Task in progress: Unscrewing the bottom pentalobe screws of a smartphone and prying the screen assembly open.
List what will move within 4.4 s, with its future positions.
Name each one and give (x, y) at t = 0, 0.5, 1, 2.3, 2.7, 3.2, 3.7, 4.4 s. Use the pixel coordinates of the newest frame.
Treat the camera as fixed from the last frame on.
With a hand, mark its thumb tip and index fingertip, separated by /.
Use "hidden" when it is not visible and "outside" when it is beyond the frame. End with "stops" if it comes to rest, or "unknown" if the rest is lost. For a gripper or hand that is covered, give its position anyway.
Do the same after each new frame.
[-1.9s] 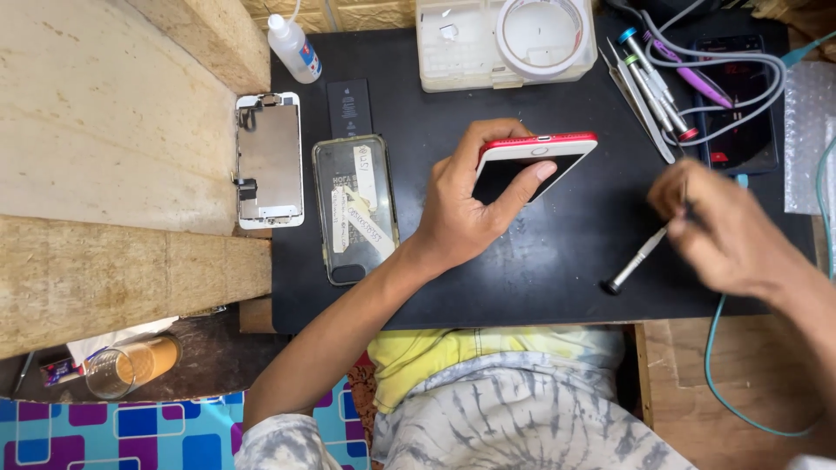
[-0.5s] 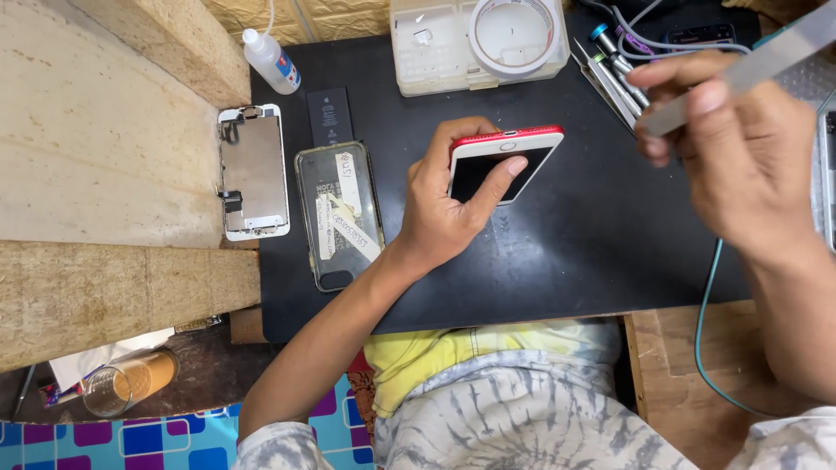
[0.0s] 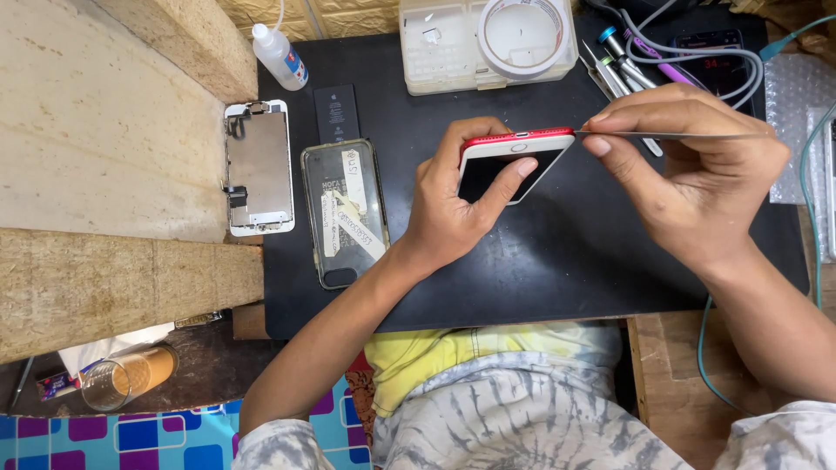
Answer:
red smartphone with white front: (513, 164) (512, 164) (532, 165) (534, 161) (528, 157) (521, 158) (524, 155) (530, 156)
flat metal pry tool: (673, 134) (664, 109) (654, 73) (632, 157) (620, 172) (589, 185) (657, 158) (650, 145)
left hand: (526, 164)/(505, 138) (526, 163)/(502, 127) (561, 166)/(547, 132) (582, 133)/(562, 116) (575, 127)/(561, 118) (567, 124)/(559, 128) (596, 125)/(565, 113) (546, 147)/(564, 121)
right hand: (588, 131)/(605, 126) (575, 121)/(602, 139) (569, 118)/(589, 112) (563, 155)/(575, 156) (550, 169)/(567, 177) (536, 204)/(552, 210) (583, 150)/(602, 147) (572, 139)/(592, 136)

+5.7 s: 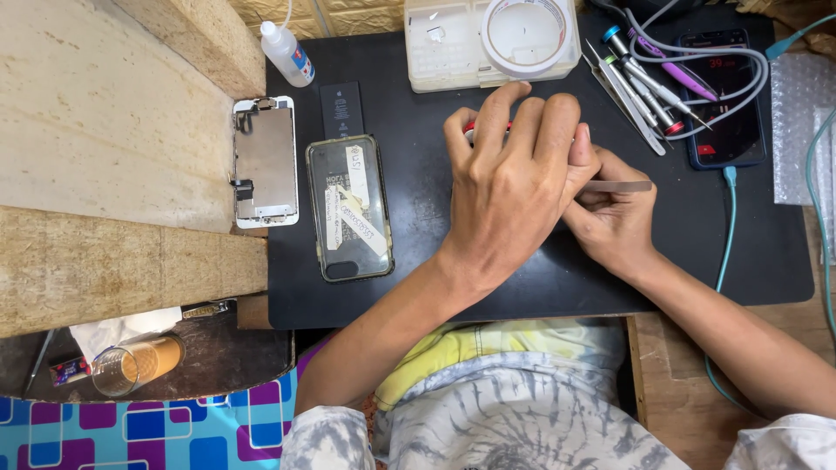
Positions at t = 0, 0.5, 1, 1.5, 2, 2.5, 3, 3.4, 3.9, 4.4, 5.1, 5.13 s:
red smartphone with white front: (520, 149) (522, 148) (527, 146) (530, 146) (511, 144) (513, 142) (493, 165) (466, 157) (486, 154) (487, 150) (497, 140) (497, 139)
flat metal pry tool: (614, 187) (665, 160) (674, 119) (665, 102) (604, 85) (566, 73) (536, 85) (505, 65) (554, 61) (565, 61) (648, 99) (649, 99)
left hand: (576, 121)/(561, 128) (582, 120)/(565, 123) (560, 137)/(566, 117) (571, 122)/(553, 91) (564, 140)/(477, 77) (575, 135)/(448, 72) (523, 198)/(476, 75) (524, 157)/(426, 125) (536, 153)/(443, 124) (535, 156)/(443, 122) (552, 148)/(458, 110) (552, 148)/(458, 108)
right hand: (552, 181)/(570, 189) (591, 152)/(603, 152) (593, 118)/(605, 116) (583, 107)/(604, 99) (528, 105)/(546, 98) (490, 104)/(505, 97) (506, 131)/(503, 97) (488, 123)/(512, 112) (526, 136)/(543, 120) (527, 130)/(534, 114) (551, 125)/(581, 110) (551, 125)/(581, 110)

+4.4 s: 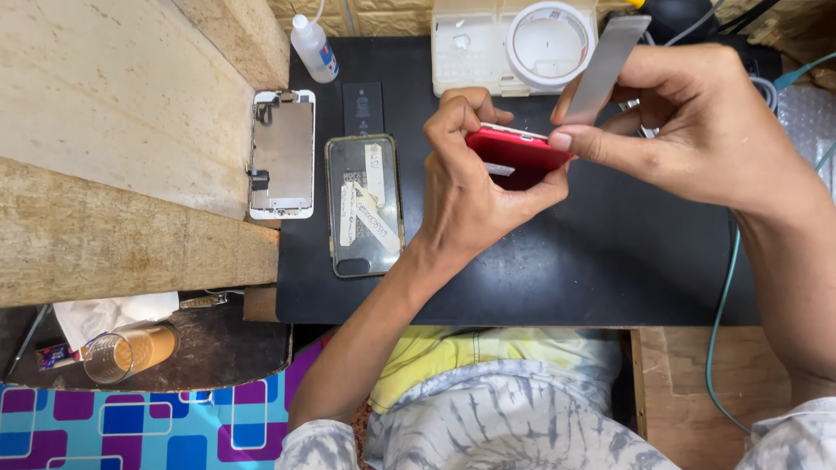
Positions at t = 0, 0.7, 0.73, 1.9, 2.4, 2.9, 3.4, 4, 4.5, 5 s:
flat metal pry tool: (602, 73) (678, 116) (678, 116) (672, 131) (664, 83) (621, 65) (637, 83) (672, 115) (676, 126) (673, 146)
left hand: (563, 163)/(481, 123) (580, 157)/(495, 113) (580, 157)/(494, 111) (587, 165)/(492, 112) (575, 165)/(492, 116) stops
right hand: (558, 137)/(566, 123) (580, 134)/(611, 122) (580, 134)/(611, 122) (587, 146)/(609, 135) (584, 130)/(590, 128) (574, 139)/(567, 132) (585, 145)/(581, 145) (585, 151)/(594, 143) (585, 147)/(590, 140) (587, 156)/(592, 143)

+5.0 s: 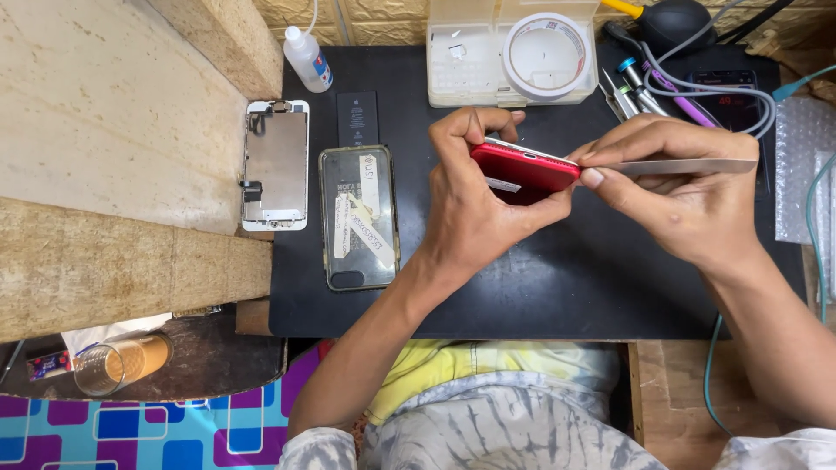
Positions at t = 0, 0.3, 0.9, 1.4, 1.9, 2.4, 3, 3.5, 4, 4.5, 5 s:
red smartphone with white front: (525, 171) (524, 167) (526, 167) (527, 168) (539, 171) (541, 181) stops
flat metal pry tool: (673, 167) (669, 160) (662, 169) (666, 164) (662, 165) (664, 185) (648, 187) (623, 212) (608, 223) (595, 223) (661, 192)
left hand: (576, 188)/(490, 138) (577, 187)/(488, 135) (574, 182)/(490, 135) (577, 177)/(501, 132) (606, 213)/(566, 141) (598, 215)/(571, 160) (564, 200)/(572, 154) (605, 174)/(571, 152) (591, 162)/(572, 151) (594, 162)/(571, 151) (562, 177)/(571, 156)
right hand: (585, 175)/(590, 162) (577, 174)/(586, 156) (575, 169)/(589, 164) (578, 168)/(586, 161) (575, 169)/(589, 160) (582, 188)/(588, 177) (573, 186)/(580, 175) (557, 199)/(569, 209) (545, 213)/(556, 221) (544, 217)/(561, 238) (574, 185)/(586, 176)

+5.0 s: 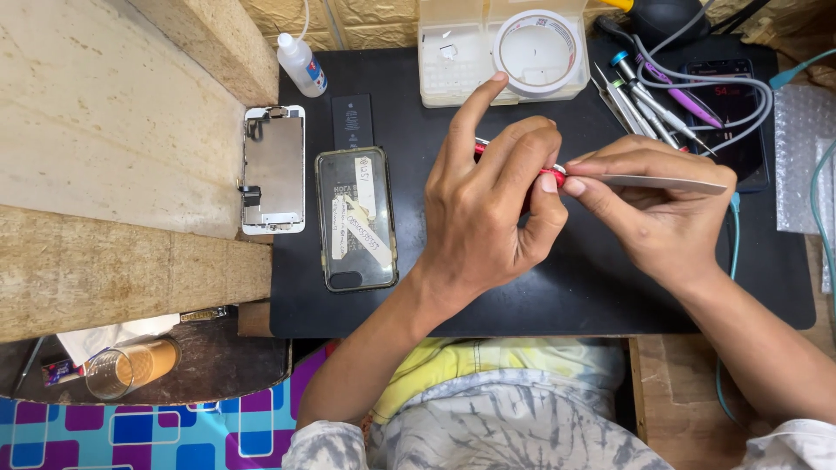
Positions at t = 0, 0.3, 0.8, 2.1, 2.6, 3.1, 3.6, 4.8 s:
red smartphone with white front: (525, 178) (527, 175) (532, 172) (495, 185) (521, 220) (582, 144) (570, 162) (525, 170)
flat metal pry tool: (650, 183) (649, 177) (656, 187) (602, 142) (561, 144) (735, 32) (693, 52) (587, 74)
left hand: (544, 170)/(555, 150) (554, 168)/(555, 147) (571, 163)/(555, 151) (551, 175)/(506, 159) (582, 251)/(517, 248) (582, 224)/(510, 131) (564, 214)/(515, 141) (548, 201)/(481, 153)
right hand: (564, 179)/(575, 170) (562, 183)/(574, 173) (569, 176)/(574, 168) (593, 176)/(605, 172) (548, 154)/(528, 156) (695, 50)/(679, 62) (646, 81)/(639, 85) (554, 103)/(563, 106)

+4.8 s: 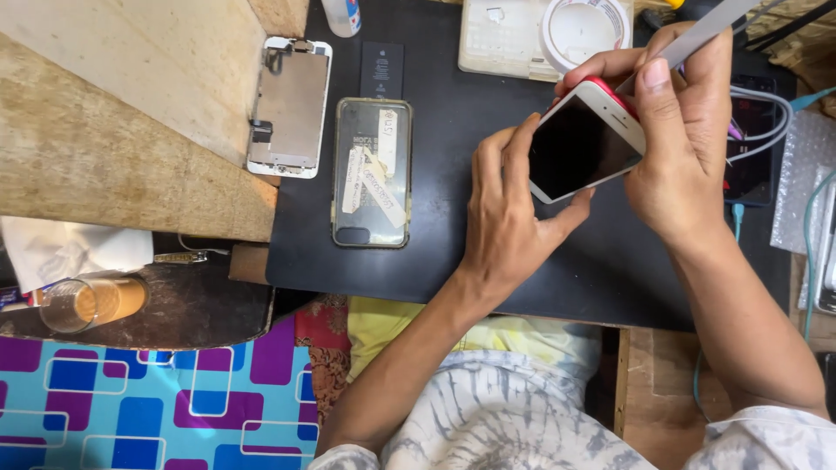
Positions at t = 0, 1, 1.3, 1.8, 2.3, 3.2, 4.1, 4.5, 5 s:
red smartphone with white front: (583, 141) (574, 146) (575, 143) (580, 141) (577, 140) (560, 148) (563, 149) stops
flat metal pry tool: (692, 39) (690, 30) (690, 33) (707, 106) (676, 98) (595, 164) (610, 145) (634, 123) (633, 116)
left hand: (586, 181)/(533, 120) (585, 192)/(525, 139) (597, 181)/(529, 132) stops
right hand: (653, 64)/(649, 74) (639, 64)/(640, 68) (645, 62)/(643, 65) (631, 87)/(649, 97) (623, 73)/(629, 84) (604, 100)/(595, 114) (598, 88)/(599, 101) (610, 86)/(602, 92) (604, 76)/(606, 85)

